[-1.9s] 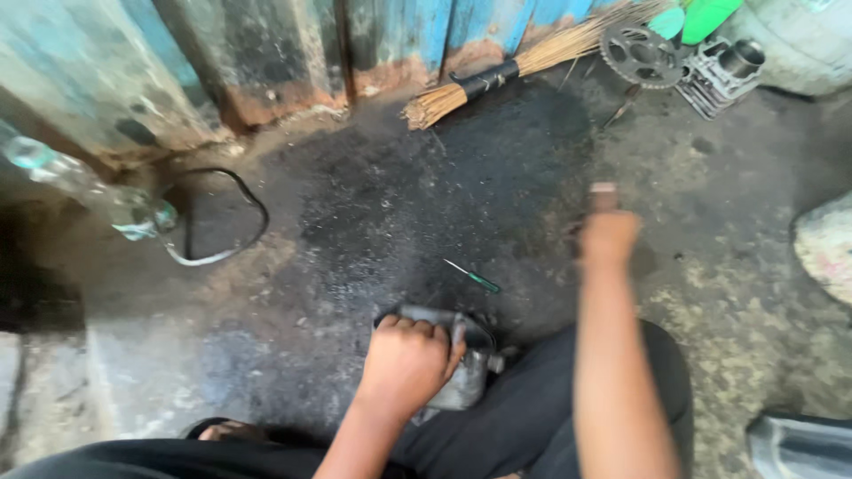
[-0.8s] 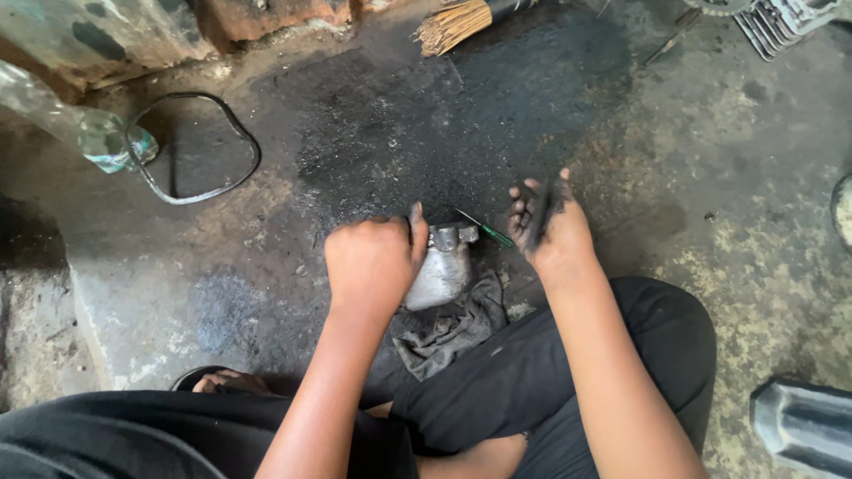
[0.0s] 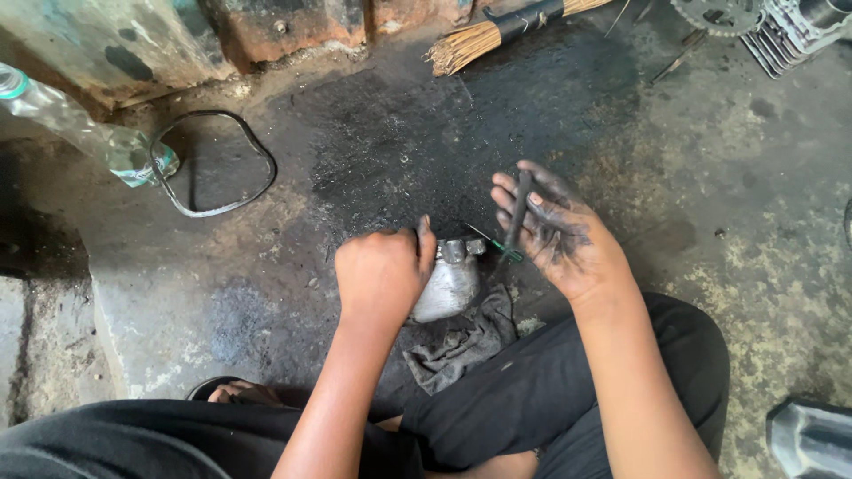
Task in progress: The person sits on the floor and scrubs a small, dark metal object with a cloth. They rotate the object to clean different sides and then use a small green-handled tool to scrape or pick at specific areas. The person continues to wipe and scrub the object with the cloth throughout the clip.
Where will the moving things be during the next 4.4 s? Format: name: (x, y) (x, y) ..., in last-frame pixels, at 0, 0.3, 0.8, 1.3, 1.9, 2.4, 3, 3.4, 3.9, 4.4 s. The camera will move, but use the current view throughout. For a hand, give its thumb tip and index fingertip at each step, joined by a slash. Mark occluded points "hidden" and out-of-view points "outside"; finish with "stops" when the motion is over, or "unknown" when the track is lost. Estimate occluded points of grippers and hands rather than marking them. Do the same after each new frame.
silver metal engine cover: (439, 279) (438, 276) (443, 271) (457, 262) (453, 260) (460, 265) stops
dark folded sandpaper strip: (518, 210) (518, 216) (476, 233) (497, 245) (508, 195) (495, 227) (496, 211) (486, 214) (499, 211) (492, 224)
left hand: (429, 221)/(404, 255) (428, 221)/(403, 257) (433, 221)/(410, 253) (449, 244)/(438, 243) (445, 243)/(438, 239) (450, 249)/(437, 245) (452, 247)/(441, 242) (452, 249)/(438, 250) stops
right hand: (537, 199)/(524, 169) (522, 204)/(514, 191) (476, 236)/(486, 236) (493, 231)/(505, 235) (501, 208)/(516, 216) (497, 212)/(513, 224) (504, 210)/(523, 213) (486, 216)/(504, 225) (502, 213)/(519, 224) (493, 222)/(508, 238)

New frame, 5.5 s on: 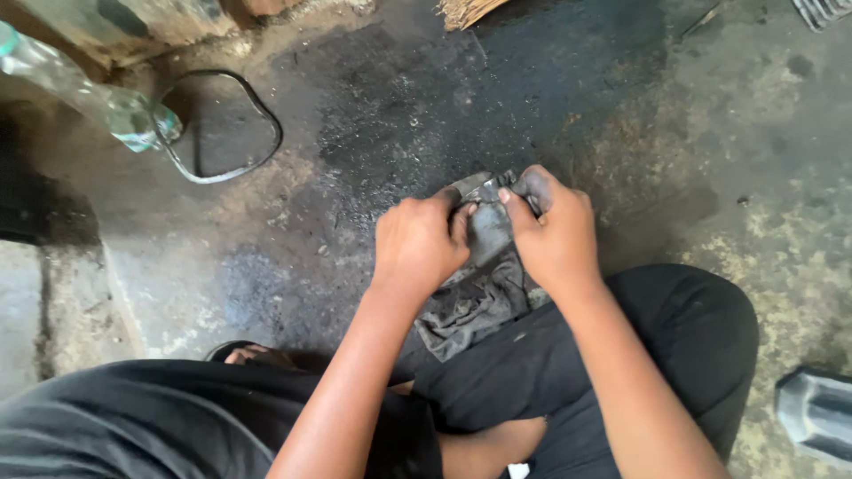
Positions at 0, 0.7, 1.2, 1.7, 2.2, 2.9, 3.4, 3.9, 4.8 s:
dark folded sandpaper strip: (510, 190) (536, 145) (504, 190) (582, 147) (508, 188) (499, 184) (554, 169) (536, 159) (518, 197)
right hand: (504, 194)/(520, 199) (529, 156)/(542, 173) (499, 193)/(517, 195) (580, 145)/(587, 149) (494, 195)/(503, 195) (511, 179)/(516, 179) (567, 170)/(570, 179) (529, 176)/(539, 167) (526, 199)/(537, 210)

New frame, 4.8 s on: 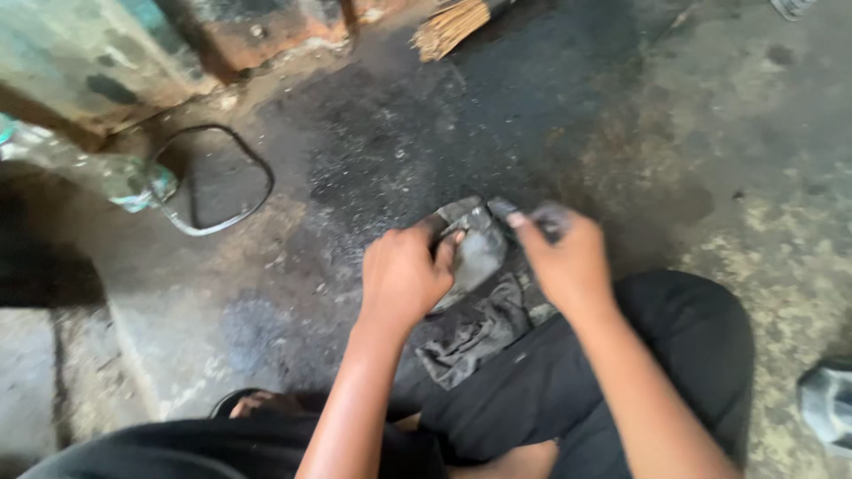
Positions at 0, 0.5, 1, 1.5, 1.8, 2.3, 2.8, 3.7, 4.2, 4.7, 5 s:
silver metal engine cover: (466, 253) (469, 245) (464, 247) (467, 245) (461, 250) (457, 255) (431, 254) (416, 275) (412, 271) (414, 272) (417, 263)
dark folded sandpaper strip: (507, 214) (513, 186) (510, 215) (543, 181) (498, 234) (481, 225) (470, 216) (485, 242) (519, 191) (483, 154) (506, 161)
left hand: (456, 231)/(446, 225) (455, 231)/(447, 223) (454, 229)/(445, 223) (453, 229)/(443, 225) (452, 230)/(443, 228) (442, 240)/(431, 248) (466, 226)/(422, 255) (454, 226)/(414, 249) stops
right hand: (515, 216)/(527, 226) (522, 195)/(526, 208) (511, 211)/(526, 216) (546, 179)/(562, 203) (488, 237)/(510, 246) (475, 236)/(486, 228) (471, 226)/(481, 229) (485, 245)/(496, 245) (518, 196)/(532, 212) (488, 175)/(494, 188) (499, 184)/(510, 195)

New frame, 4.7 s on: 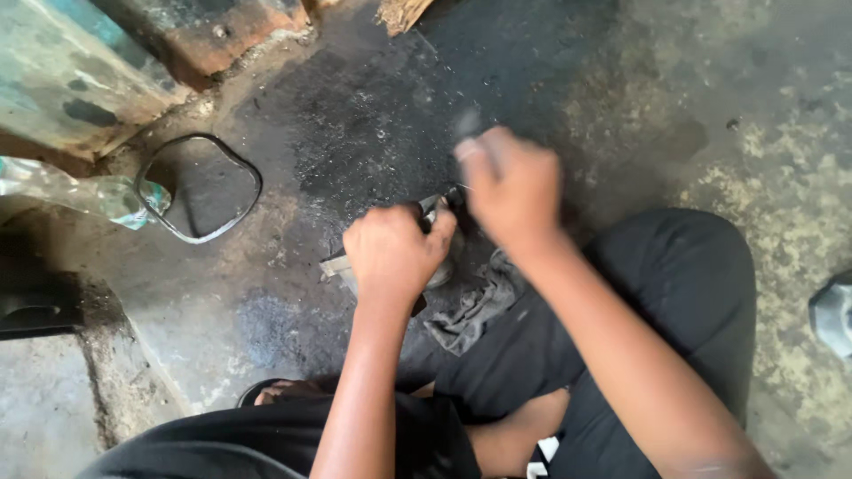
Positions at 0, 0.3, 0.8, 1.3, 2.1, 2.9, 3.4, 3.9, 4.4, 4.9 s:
silver metal engine cover: (415, 255) (417, 246) (410, 253) (429, 250) (421, 241) (420, 244) (432, 239) (438, 255) (436, 256) (431, 255)
dark folded sandpaper strip: (467, 133) (491, 137) (462, 155) (544, 159) (457, 183) (450, 174) (475, 163) (470, 182) (464, 192) (462, 175)
left hand: (443, 205)/(412, 231) (437, 205)/(408, 231) (438, 200)/(408, 226) (414, 209)/(396, 236) (415, 193)/(393, 236) (396, 189)/(382, 228) (417, 187)/(392, 223) (454, 202)/(430, 229) (450, 204)/(424, 231) (443, 198)/(420, 231)
right hand: (474, 153)/(482, 165) (486, 160)/(499, 170) (467, 162)/(483, 173) (548, 144)/(548, 148) (461, 185)/(462, 176) (442, 176)/(457, 169) (467, 170)/(482, 151) (469, 182)/(481, 168) (458, 183)/(474, 182) (459, 175)/(472, 174)

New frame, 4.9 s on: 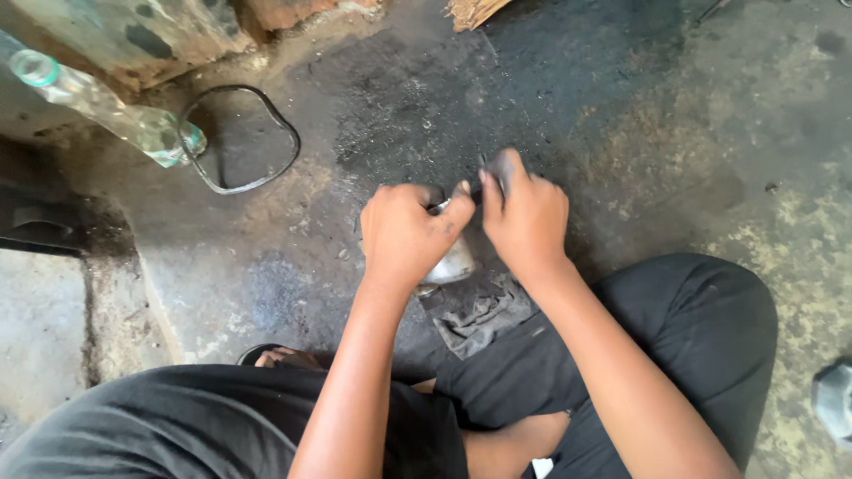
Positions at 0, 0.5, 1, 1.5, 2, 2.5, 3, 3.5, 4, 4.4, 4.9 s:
silver metal engine cover: (442, 246) (444, 256) (443, 250) (438, 237) (421, 235) (421, 235) (424, 231) (424, 233) (407, 207) (391, 177) (464, 232)
dark folded sandpaper strip: (486, 173) (495, 181) (491, 189) (489, 177) (457, 171) (458, 170) (475, 177) (473, 177) (553, 234) hidden hidden
dirty grey cloth: (483, 317) (483, 317) (483, 317) (483, 317) (483, 317) (483, 317) (483, 317) (483, 317) (483, 317) (481, 325) (563, 201)
left hand: (465, 191)/(435, 221) (479, 209)/(448, 228) (472, 197)/(438, 220) (455, 192)/(427, 214) (417, 175)/(393, 208) (415, 175)/(400, 205) (408, 172)/(391, 205) (414, 175)/(393, 211) (349, 146)/(361, 177) (263, 161)/(296, 145) (427, 180)/(412, 223)
right hand: (483, 173)/(496, 174) (484, 180)/(501, 179) (491, 189)/(501, 185) (487, 179)/(502, 181) (452, 178)/(455, 164) (450, 172)/(466, 167) (463, 173)/(472, 163) (467, 184)/(483, 175) (538, 249)/(557, 240) (495, 296)/(531, 277) (556, 182)/(563, 164)

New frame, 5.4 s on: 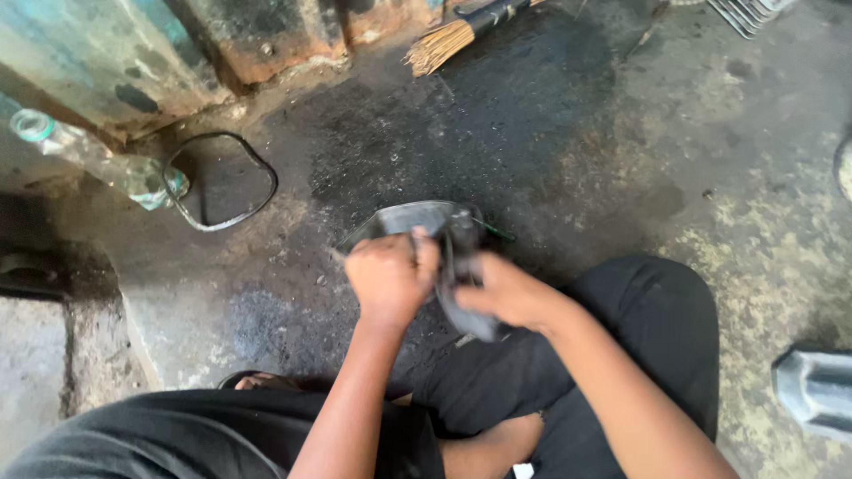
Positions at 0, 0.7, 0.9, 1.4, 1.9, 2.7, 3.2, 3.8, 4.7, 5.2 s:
silver metal engine cover: (415, 239) (427, 269) (437, 266) (397, 275) (404, 259) (404, 265) (412, 282) (422, 273) (407, 243) (432, 252)
dirty grey cloth: (463, 286) (467, 237) (493, 217) (441, 237) (418, 268) (416, 304) (430, 308) (407, 246) (442, 272) (440, 274)
left hand: (424, 229)/(414, 259) (381, 252)/(360, 254) (389, 234)/(367, 257) (408, 221)/(375, 218) (408, 218)/(402, 203) (409, 218)/(396, 211) (417, 207)/(401, 218) (396, 195)/(399, 192) (396, 178)/(393, 183) (444, 194)/(421, 203)
right hand: (454, 299)/(444, 290) (479, 210)/(479, 198) (493, 205)/(492, 190) (432, 264)/(424, 254) (430, 266)/(417, 248) (427, 299)/(415, 285) (440, 250)/(419, 244) (403, 242)/(412, 202) (446, 243)/(447, 213) (458, 274)/(451, 267)

